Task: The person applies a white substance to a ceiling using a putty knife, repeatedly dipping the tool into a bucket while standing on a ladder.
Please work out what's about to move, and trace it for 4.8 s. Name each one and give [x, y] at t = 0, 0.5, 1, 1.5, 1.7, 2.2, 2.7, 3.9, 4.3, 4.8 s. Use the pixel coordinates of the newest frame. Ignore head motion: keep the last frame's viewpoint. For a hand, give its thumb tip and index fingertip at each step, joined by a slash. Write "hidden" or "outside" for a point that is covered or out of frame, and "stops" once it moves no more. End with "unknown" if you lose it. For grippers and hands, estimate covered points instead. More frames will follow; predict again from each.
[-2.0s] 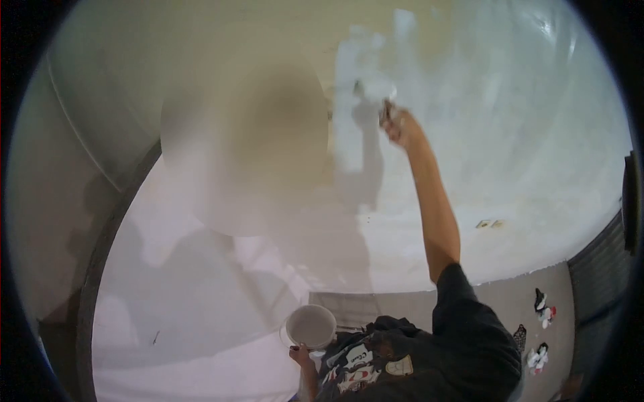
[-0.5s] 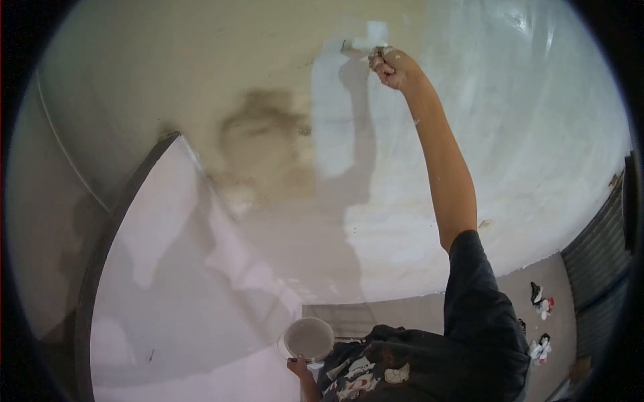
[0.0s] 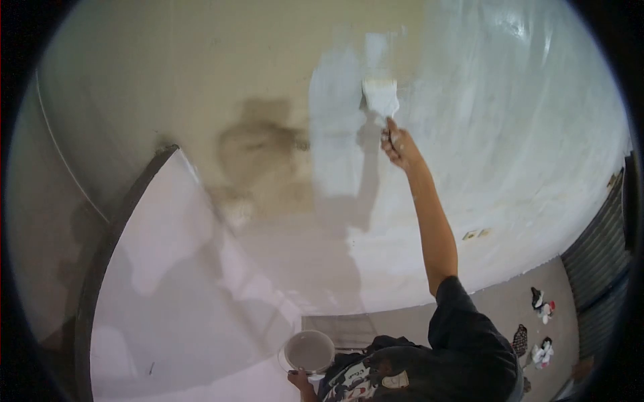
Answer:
white paint bucket: [309, 353] [310, 353] [312, 353] [314, 353] [313, 354] [318, 354] [310, 354] [305, 354] [297, 335] [303, 328]
wide white-coated paintbrush: [382, 103] [392, 132] [423, 22] [410, 124] [397, 171] [357, 136] [346, 102] [372, 102] [309, 309] [303, 333]
left hand: [301, 366]/[298, 371] [301, 366]/[298, 371] [303, 366]/[299, 370] [305, 366]/[301, 371] [305, 367]/[302, 372] [309, 368]/[305, 374] [302, 368]/[299, 373] [297, 369]/[294, 373] [287, 349]/[282, 354] [286, 337]/[279, 338]
right hand: [390, 118]/[386, 136] [406, 142]/[402, 145] [434, 35]/[435, 38] [418, 143]/[415, 158] [401, 187]/[400, 199] [363, 144]/[358, 144] [353, 122]/[352, 139] [380, 126]/[378, 145] [327, 306]/[341, 308] [315, 336]/[316, 335]

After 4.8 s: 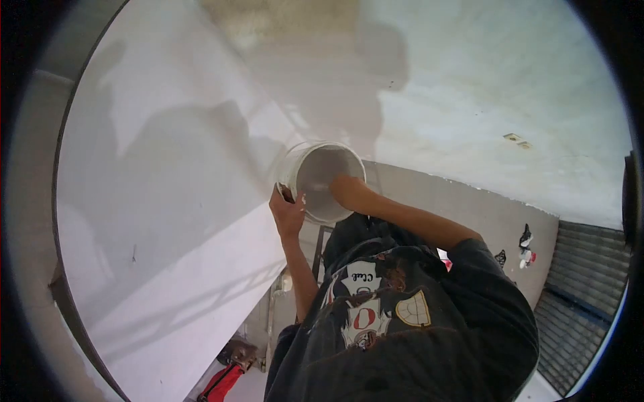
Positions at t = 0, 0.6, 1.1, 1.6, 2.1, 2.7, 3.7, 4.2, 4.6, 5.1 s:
white paint bucket: [326, 183] [327, 177] [321, 182] [317, 172] [311, 189] [315, 187] [314, 199] [312, 202] stops
wide white-coated paintbrush: [322, 187] [346, 168] [349, 168] [348, 143] [363, 75] outside [363, 88] [358, 27] outside [357, 23]
left hand: [302, 194]/[291, 195] [302, 193]/[293, 200] [302, 197]/[297, 203] [304, 198]/[300, 206] [300, 211]/[295, 217] [302, 208]/[296, 216] [303, 219]/[299, 224] stops
right hand: [337, 194]/[339, 193] [379, 183]/[384, 189] [374, 189]/[379, 186] [383, 163]/[378, 174] [364, 85]/[363, 92] outside [360, 89]/[357, 96] [353, 32]/[356, 36] outside [355, 39]/[352, 53]

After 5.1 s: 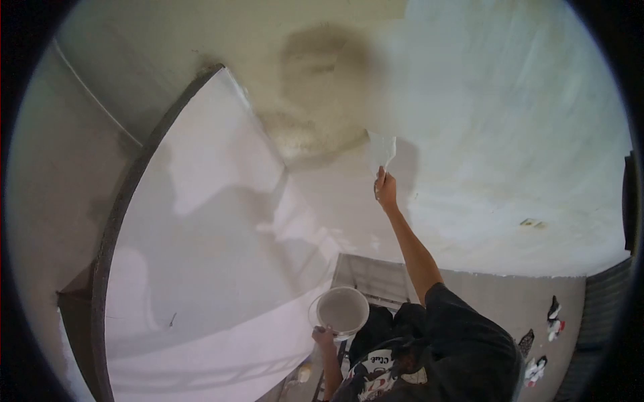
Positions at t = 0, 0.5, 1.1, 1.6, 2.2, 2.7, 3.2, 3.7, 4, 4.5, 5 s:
wide white-coated paintbrush: [382, 152] [384, 200] [383, 121] [391, 103] [371, 198] [371, 146] [392, 43] [382, 162] [380, 200] [389, 89] [406, 74]
right hand: [381, 168]/[378, 181] [382, 209]/[377, 210] [384, 125]/[388, 131] [392, 130]/[387, 146] [372, 205]/[369, 215] [370, 152]/[367, 158] [396, 54]/[386, 75] [382, 180]/[378, 194] [378, 204]/[374, 211] [395, 100]/[391, 112] [412, 101]/[405, 120]

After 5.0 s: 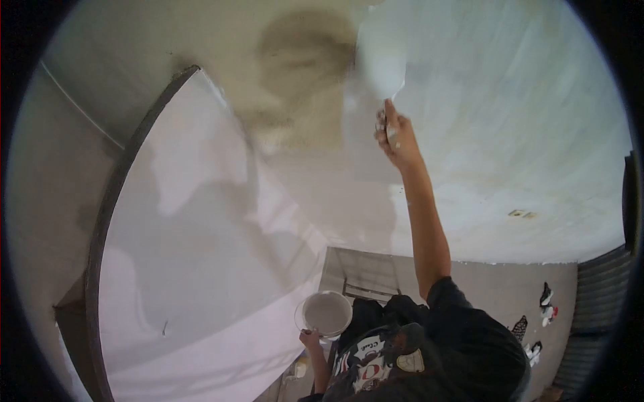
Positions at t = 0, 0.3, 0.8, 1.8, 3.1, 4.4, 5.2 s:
white paint bucket: [326, 315] [326, 314] [328, 315] [333, 312] [334, 313] [337, 313] [344, 318]
wide white-coated paintbrush: [384, 71] [378, 140] [392, 89] [383, 127] [392, 104] [392, 81] [405, 177]
left hand: [316, 328]/[312, 333] [316, 327]/[312, 332] [318, 327]/[314, 331] [321, 324]/[316, 329] [324, 325]/[322, 330] [327, 319]/[322, 326] [329, 325]/[320, 328]
right hand: [391, 101]/[384, 122] [377, 161]/[374, 176] [394, 102]/[389, 119] [380, 141]/[377, 156] [382, 115]/[378, 131] [386, 91]/[385, 100] [407, 190]/[408, 205]

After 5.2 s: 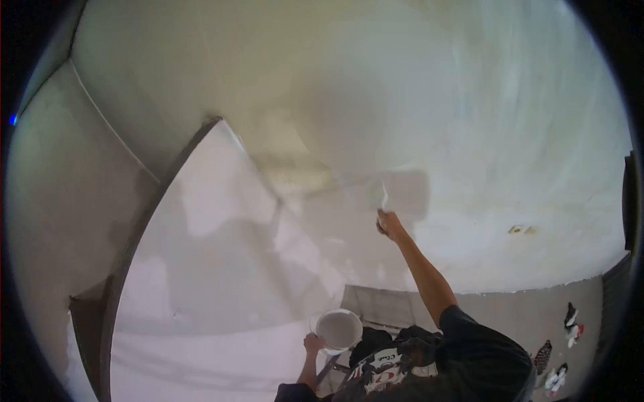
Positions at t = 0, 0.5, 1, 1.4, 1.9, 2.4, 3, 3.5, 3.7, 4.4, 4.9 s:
white paint bucket: [338, 331] [321, 328] [324, 308] [329, 299] [320, 312] [302, 294] [294, 291] [274, 289] [274, 298] [285, 311] [283, 305]
wide white-coated paintbrush: [376, 197] [397, 301] [331, 306] [323, 298] [315, 311] [314, 293] [325, 235] [327, 189] [311, 162] [325, 188] [330, 178]
left hand: [324, 336]/[316, 339] [309, 332]/[308, 337] [308, 318]/[303, 319] [310, 300]/[303, 296] [302, 315]/[296, 313] [288, 304]/[282, 304] [281, 300]/[275, 303] [258, 299]/[251, 301] [258, 308]/[251, 310] [273, 322]/[266, 324] [269, 316]/[263, 318]
right hand: [379, 207]/[381, 220] [405, 307]/[412, 315] [354, 312]/[360, 312] [331, 303]/[333, 302] [324, 314]/[326, 313] [330, 298]/[338, 307] [330, 242]/[333, 252] [326, 194]/[330, 200] [312, 168]/[315, 176] [326, 200]/[325, 209] [330, 181]/[327, 187]

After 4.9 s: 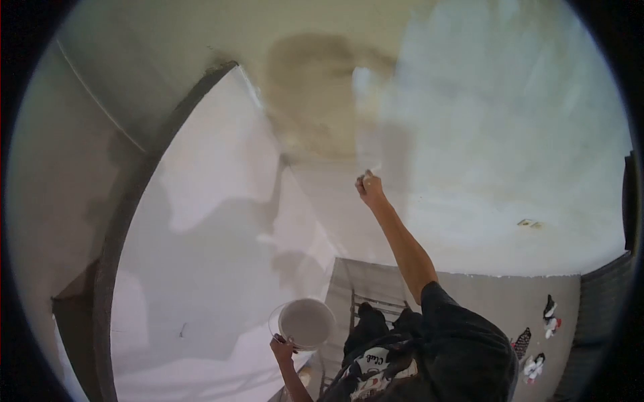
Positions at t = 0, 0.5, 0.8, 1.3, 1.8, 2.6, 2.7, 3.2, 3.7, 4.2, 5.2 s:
white paint bucket: [306, 324] [305, 324] [306, 326] [303, 324] [307, 323] [310, 323] [310, 322] [309, 323] [312, 326] [310, 329] [315, 337]
wide white-coated paintbrush: [368, 165] [352, 122] [356, 177] [355, 176] [345, 35] [365, 146] [368, 118] outside [371, 142] [362, 148] [391, 93]
left hand: [291, 338]/[285, 343] [293, 336]/[287, 341] [295, 337]/[290, 341] [291, 338]/[285, 343] [295, 337]/[288, 341] [296, 335]/[289, 338] [296, 334]/[290, 338] [299, 333]/[294, 337] [303, 334]/[299, 336] [315, 348]/[305, 343] [310, 343]/[308, 348]
right hand: [367, 169]/[363, 176] [351, 145]/[348, 163] [359, 194]/[360, 208] [354, 180]/[353, 184] [355, 59]/[350, 78] [366, 156]/[363, 166] [370, 128]/[366, 140] outside/[372, 12] [374, 166]/[371, 181] [361, 156]/[356, 165] [395, 123]/[390, 144]

